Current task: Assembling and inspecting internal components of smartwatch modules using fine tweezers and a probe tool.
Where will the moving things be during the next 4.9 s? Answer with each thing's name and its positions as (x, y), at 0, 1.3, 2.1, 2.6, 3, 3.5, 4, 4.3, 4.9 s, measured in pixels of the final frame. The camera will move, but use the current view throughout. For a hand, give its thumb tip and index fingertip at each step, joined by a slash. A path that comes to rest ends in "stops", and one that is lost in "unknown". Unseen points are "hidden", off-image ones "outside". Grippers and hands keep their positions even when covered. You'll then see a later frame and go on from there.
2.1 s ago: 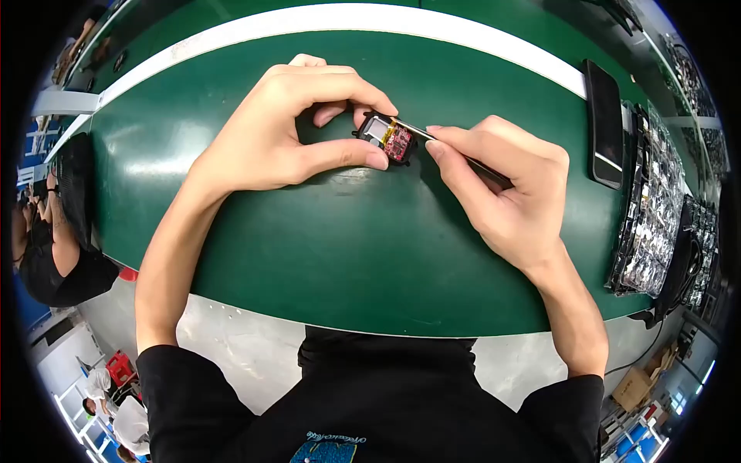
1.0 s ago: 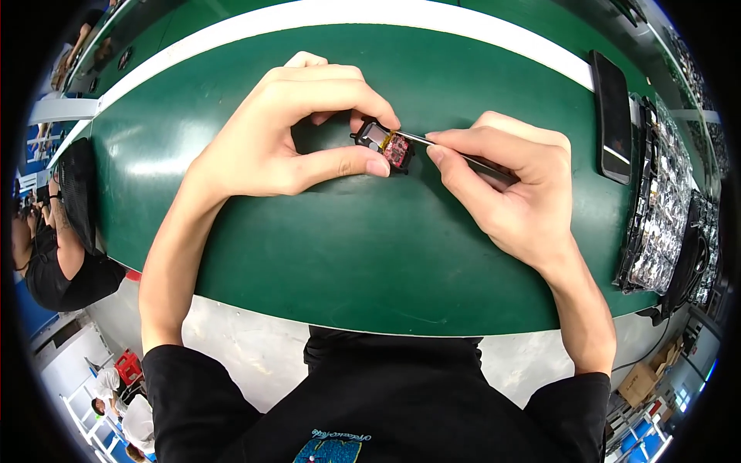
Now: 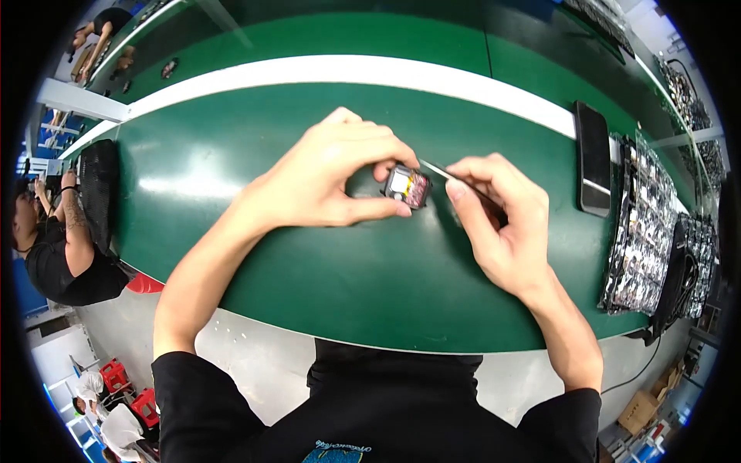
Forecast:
metal tweezers: (461, 185) (672, 240) (651, 236) (676, 281) (646, 300) (646, 299) (648, 294) (647, 292) (598, 238)
black smartwatch module: (406, 186) (674, 231) (651, 228) (657, 233) (657, 233) (649, 229) (647, 229) (647, 225) (659, 237)
left hand: (396, 214)/(412, 172) (372, 213)/(392, 179) (374, 208)/(391, 178) (412, 156)/(418, 142) (647, 143)/(643, 110) (607, 197)/(628, 140) (600, 197)/(633, 151) (603, 196)/(632, 149) (519, 94)/(529, 55)
right hand: (452, 190)/(452, 175) (660, 232)/(667, 236) (646, 222)/(652, 222) (676, 268)/(680, 270) (648, 293)/(648, 295) (648, 292)/(647, 290) (648, 289)/(643, 289) (647, 287)/(642, 289) (623, 287)/(619, 278)

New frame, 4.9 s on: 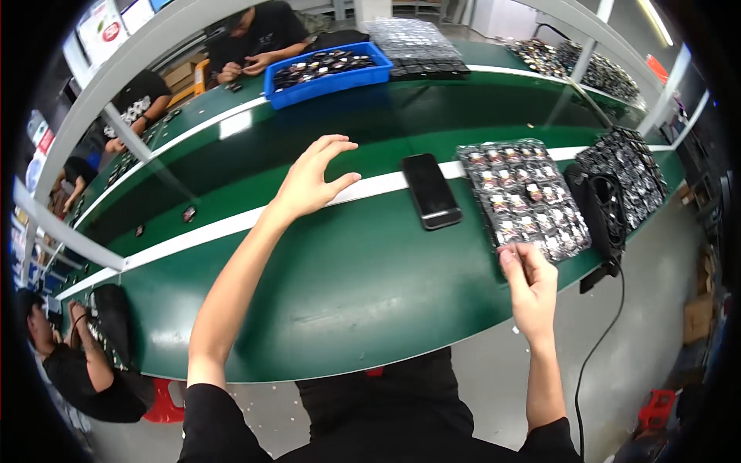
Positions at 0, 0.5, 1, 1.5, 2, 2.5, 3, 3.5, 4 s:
metal tweezers: (479, 235) (327, 232) (358, 215) (352, 227) (351, 251) (348, 255) stops
black smartwatch module: (190, 214) (196, 210) (291, 237) (298, 246) (303, 257) stops
left hand: (357, 180)/(355, 149) (204, 214)/(194, 207) (306, 248)/(301, 224) (315, 271)/(307, 235) (316, 280)/(319, 247) (314, 281)/(319, 249) (315, 273)/(315, 244) (310, 274)/(314, 248) (309, 278)/(315, 250)
right hand: (505, 253)/(503, 250) (334, 242)/(330, 227) (349, 220)/(342, 205) (346, 234)/(339, 227) (343, 253)/(340, 249) (342, 257)/(340, 256) (342, 255)/(336, 246) (339, 255)/(335, 248) (341, 258)/(336, 253)

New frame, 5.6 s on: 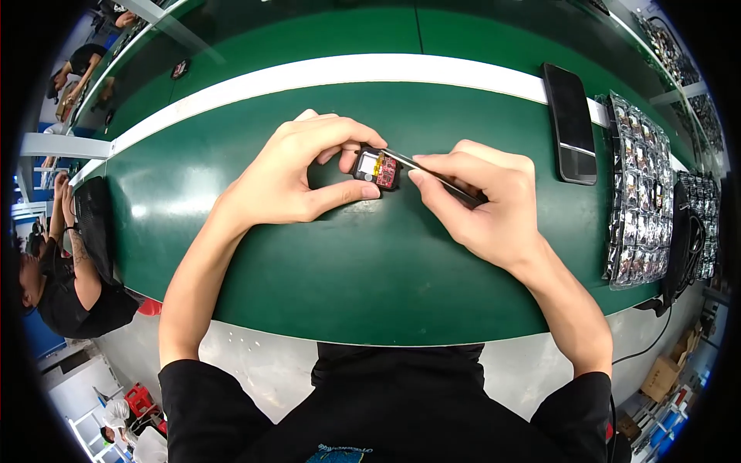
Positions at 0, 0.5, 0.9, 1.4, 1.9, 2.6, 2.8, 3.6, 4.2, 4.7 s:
metal tweezers: (431, 176) (422, 162) (416, 173) (425, 172) (677, 149) (688, 141) (642, 115) (454, 155) (444, 175) (446, 174)
black smartwatch module: (377, 169) (388, 173) (394, 179) (401, 173) (663, 132) (674, 156) hidden hidden hidden hidden
black smartwatch module: (179, 69) (179, 69) (179, 69) (179, 69) (207, 37) (245, 54) (370, 147) (371, 151) (386, 173) (387, 169)
left hand: (366, 197)/(382, 148) (368, 207)/(395, 142) (367, 202)/(399, 144) (259, 68)/(257, 59) (221, 44)/(211, 32) (266, 47)/(262, 20) (372, 163)/(400, 99) (367, 176)/(371, 124) (381, 202)/(392, 150) (385, 196)/(390, 144)
right hand: (425, 176)/(417, 163) (408, 180)/(412, 150) (397, 204)/(406, 155) (403, 201)/(413, 156) (663, 140)/(668, 134) (683, 135)/(676, 135) (631, 114)/(623, 87) (439, 159)/(433, 144) (435, 177)/(429, 168) (439, 175)/(430, 158)

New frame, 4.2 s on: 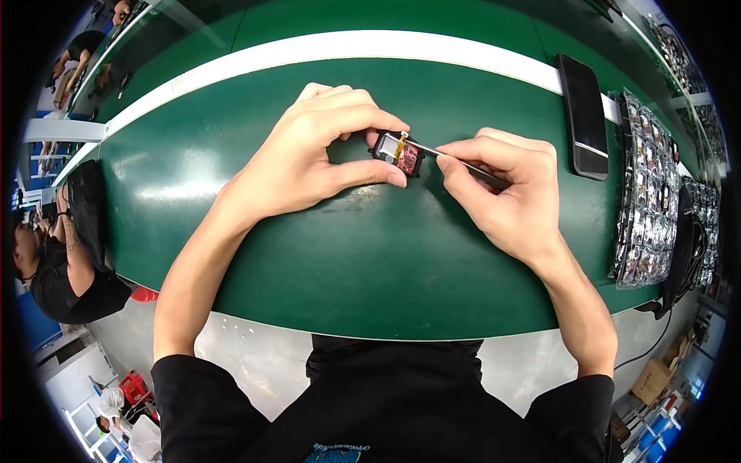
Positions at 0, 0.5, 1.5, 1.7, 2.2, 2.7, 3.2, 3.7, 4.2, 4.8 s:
metal tweezers: (456, 161) (458, 159) (452, 163) (452, 163) (453, 165) (453, 165) (471, 151) (442, 177) (445, 180) (677, 172)
black smartwatch module: (398, 154) (399, 149) (391, 159) (392, 159) (394, 158) (393, 159) (397, 156) (397, 186) (420, 199) (688, 174)
black smartwatch module: hidden hidden hidden hidden (143, 62) (143, 62) (143, 62) (143, 62) (143, 62) (182, 38)
left hand: (388, 186)/(402, 132) (393, 181)/(400, 126) (377, 190)/(393, 139) (379, 189)/(391, 140) (380, 187)/(394, 142) (383, 187)/(395, 147) (386, 187)/(399, 137) (388, 200)/(423, 139) (364, 112)/(365, 95) (190, 45)/(187, 34)
right hand: (446, 162)/(440, 153) (451, 161)/(443, 142) (444, 165)/(436, 154) (444, 165)/(438, 155) (443, 165)/(436, 158) (445, 166)/(438, 159) (459, 153)/(457, 143) (420, 202)/(425, 155) (421, 209)/(432, 168) (663, 164)/(669, 162)

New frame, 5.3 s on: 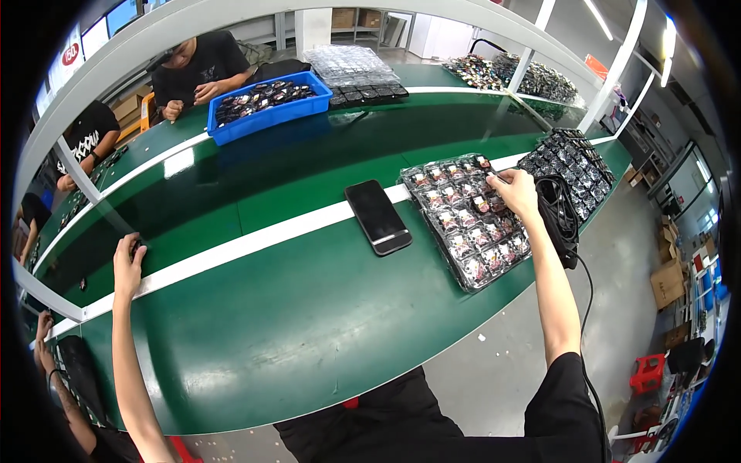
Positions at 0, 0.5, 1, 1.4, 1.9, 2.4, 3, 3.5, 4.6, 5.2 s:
metal tweezers: (498, 176) (447, 172) (294, 279) (310, 293) (304, 299) (304, 298) (302, 299) (304, 301) (306, 307) (291, 299)
black smartwatch module: (137, 247) (255, 301) (258, 296) (267, 305) (268, 305) (269, 303) (267, 303) (266, 310) (269, 316) (273, 312)
left hand: (141, 248)/(136, 235) (270, 317)/(273, 278) (268, 311)/(260, 276) (273, 325)/(269, 293) (274, 328)/(271, 297) (274, 324)/(272, 295) (272, 322)/(269, 296) (267, 331)/(269, 302) (272, 331)/(271, 307) (280, 335)/(277, 291)
right hand: (488, 179)/(500, 177) (441, 177)/(436, 177) (294, 286)/(292, 283) (305, 296)/(296, 290) (302, 302)/(294, 296) (300, 302)/(293, 296) (301, 301)/(292, 293) (302, 303)/(296, 300) (302, 309)/(297, 306) (293, 323)/(284, 292)

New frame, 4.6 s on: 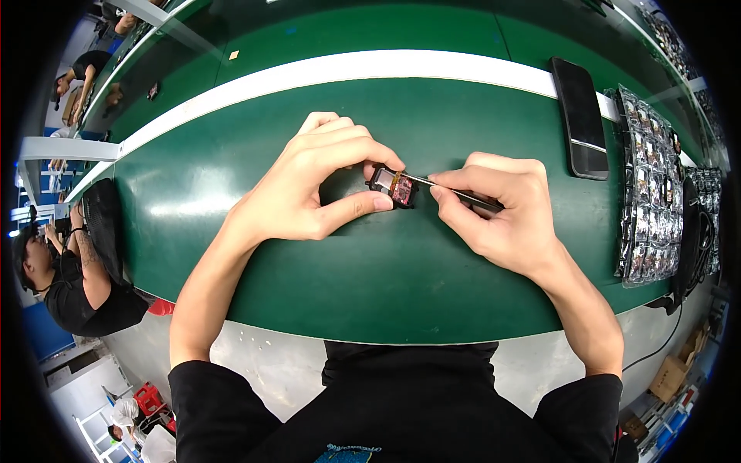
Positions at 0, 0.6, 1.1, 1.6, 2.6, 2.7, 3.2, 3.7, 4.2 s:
metal tweezers: (452, 192) (432, 169) (452, 183) (631, 142) (678, 194) (677, 192) (683, 171) stops
black smartwatch module: (393, 186) (404, 182) (426, 189) (616, 137) (672, 192) stops
black smartwatch module: (153, 91) (153, 91) (153, 91) (185, 92) (292, 107) (290, 104) (292, 106) stops
left hand: (382, 206)/(395, 169) (390, 214)/(415, 149) (362, 123)/(376, 98) (190, 68)/(167, 67) (293, 123)/(299, 72) (292, 123)/(295, 73) (294, 123)/(297, 77) (295, 124)/(297, 78) (297, 130)/(301, 84)
right hand: (444, 192)/(439, 184) (419, 205)/(426, 155) (429, 210)/(442, 172) (604, 155)/(635, 135) (670, 190)/(673, 195) (667, 189)/(672, 195) (678, 165)/(683, 169) (665, 159)/(670, 173) (672, 161)/(676, 171)

